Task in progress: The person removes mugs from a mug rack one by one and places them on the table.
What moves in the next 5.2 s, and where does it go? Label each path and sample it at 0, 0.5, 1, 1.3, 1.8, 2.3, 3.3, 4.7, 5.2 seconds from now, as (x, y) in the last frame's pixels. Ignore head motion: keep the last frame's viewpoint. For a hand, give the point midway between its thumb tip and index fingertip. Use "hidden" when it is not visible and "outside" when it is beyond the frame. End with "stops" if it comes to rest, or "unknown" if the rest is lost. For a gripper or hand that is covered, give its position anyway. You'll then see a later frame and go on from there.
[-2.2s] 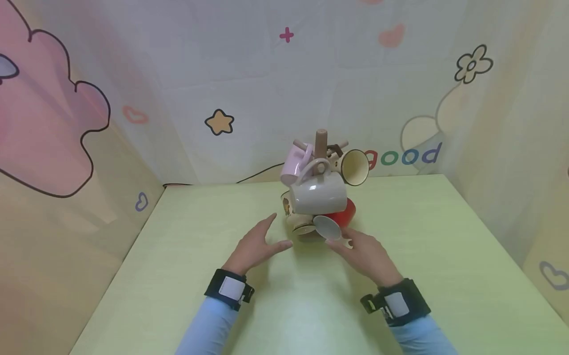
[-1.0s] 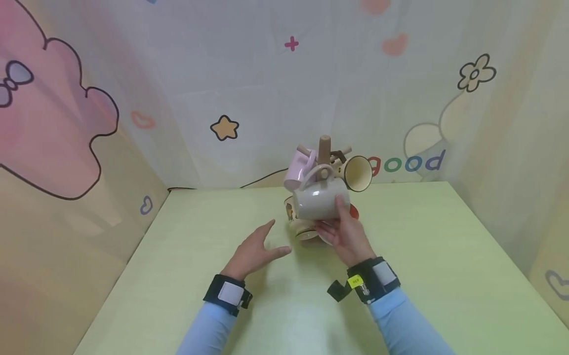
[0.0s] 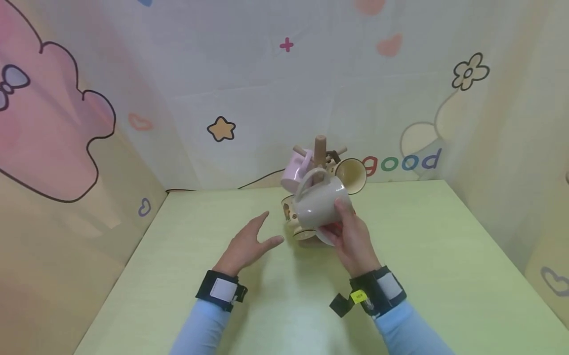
large gray mug: (320, 203) (317, 217) (312, 223) (308, 230) (301, 237) (293, 242) (266, 232) (203, 237) (176, 242)
left hand: (280, 221) (279, 210) (289, 212) (286, 227) (281, 246) (279, 254) (254, 242) (200, 250) (176, 253)
right hand: (338, 197) (336, 209) (326, 214) (319, 219) (307, 229) (298, 236) (324, 231) (377, 240) (380, 244)

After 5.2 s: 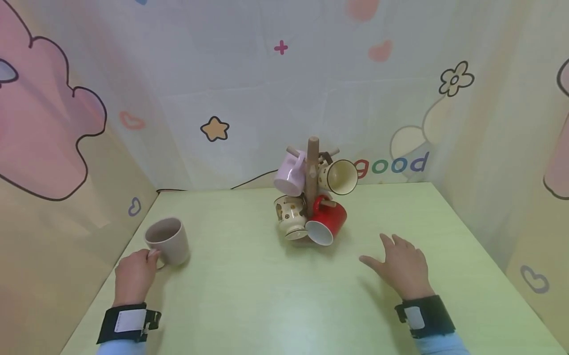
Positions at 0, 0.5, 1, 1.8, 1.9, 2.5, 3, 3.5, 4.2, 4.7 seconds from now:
left hand: (168, 253) (169, 252) (171, 257) (171, 262) (178, 262) (236, 232) (259, 201) (275, 173) (295, 153) (298, 155)
right hand: (370, 244) (370, 245) (365, 245) (366, 244) (366, 243) (357, 232) (344, 220) (327, 207) (314, 181) (315, 185)

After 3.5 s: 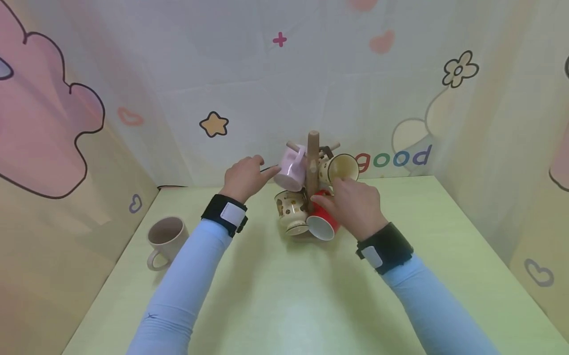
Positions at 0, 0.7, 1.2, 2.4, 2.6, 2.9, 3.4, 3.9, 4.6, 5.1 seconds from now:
pink mug: (291, 170) (291, 170) (291, 170) (291, 172) (292, 174) (293, 174) (294, 176) (296, 178) stops
left hand: (275, 168) (296, 149) (298, 150) (296, 153) (295, 154) (294, 154) (292, 156) stops
right hand: (327, 203) (314, 177) (315, 181) (320, 178) (324, 172) (325, 170) (328, 166) (329, 162) (329, 160) (328, 156)

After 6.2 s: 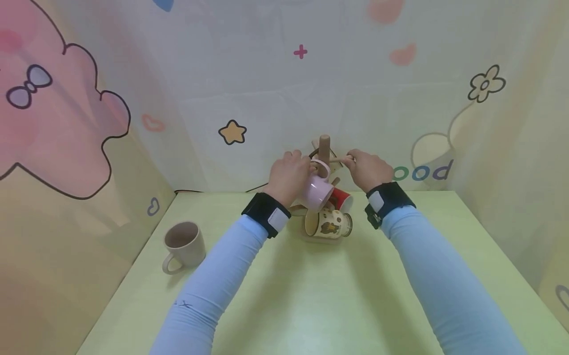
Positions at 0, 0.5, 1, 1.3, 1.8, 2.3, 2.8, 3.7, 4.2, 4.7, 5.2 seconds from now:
left hand: (312, 170) (309, 172) (296, 166) (287, 173) (285, 189) (295, 197) (300, 195) (291, 178) (297, 171) (311, 166) (308, 165)
right hand: (345, 163) (346, 161) (360, 171) (360, 181) (359, 195) (354, 208) (353, 211) (350, 199) (339, 197) (349, 178) (320, 191)

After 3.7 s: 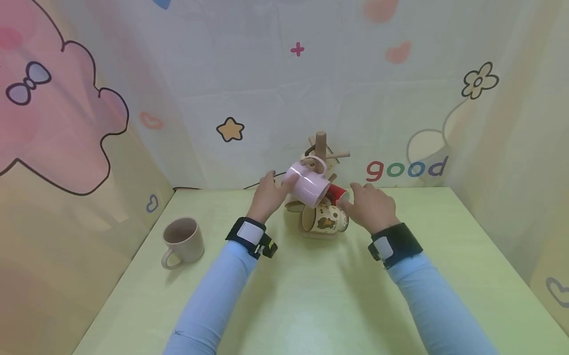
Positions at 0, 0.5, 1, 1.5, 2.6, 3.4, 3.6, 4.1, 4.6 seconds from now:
pink mug: (308, 184) (308, 184) (311, 186) (309, 185) (305, 182) (295, 189) (296, 192) (297, 201) (296, 209)
left hand: (288, 174) (294, 167) (308, 162) (305, 161) (285, 172) (289, 192) (292, 190) (294, 194) (292, 201)
right hand: (346, 195) (336, 193) (346, 174) (317, 187) (311, 186) (303, 195) (304, 199) (307, 210) (327, 206)

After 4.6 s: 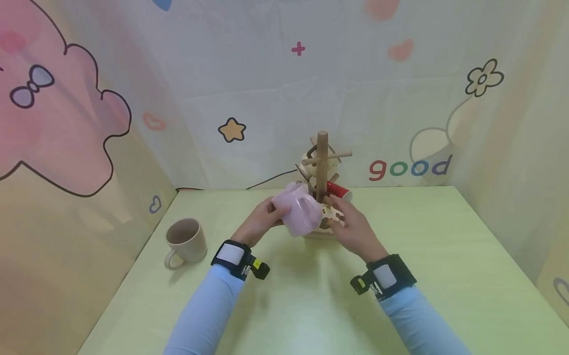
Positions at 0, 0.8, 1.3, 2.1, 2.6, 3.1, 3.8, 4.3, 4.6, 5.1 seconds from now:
pink mug: (298, 209) (303, 230) (307, 237) (310, 235) (312, 227) (310, 223) (309, 221) (301, 222) (292, 222) (274, 221)
left hand: (294, 201) (304, 220) (307, 227) (305, 220) (293, 220) (303, 244) (303, 233) (292, 230) (283, 229) (268, 228)
right hand: (329, 206) (317, 221) (312, 230) (314, 229) (317, 223) (315, 221) (315, 218) (311, 222) (321, 222) (338, 229)

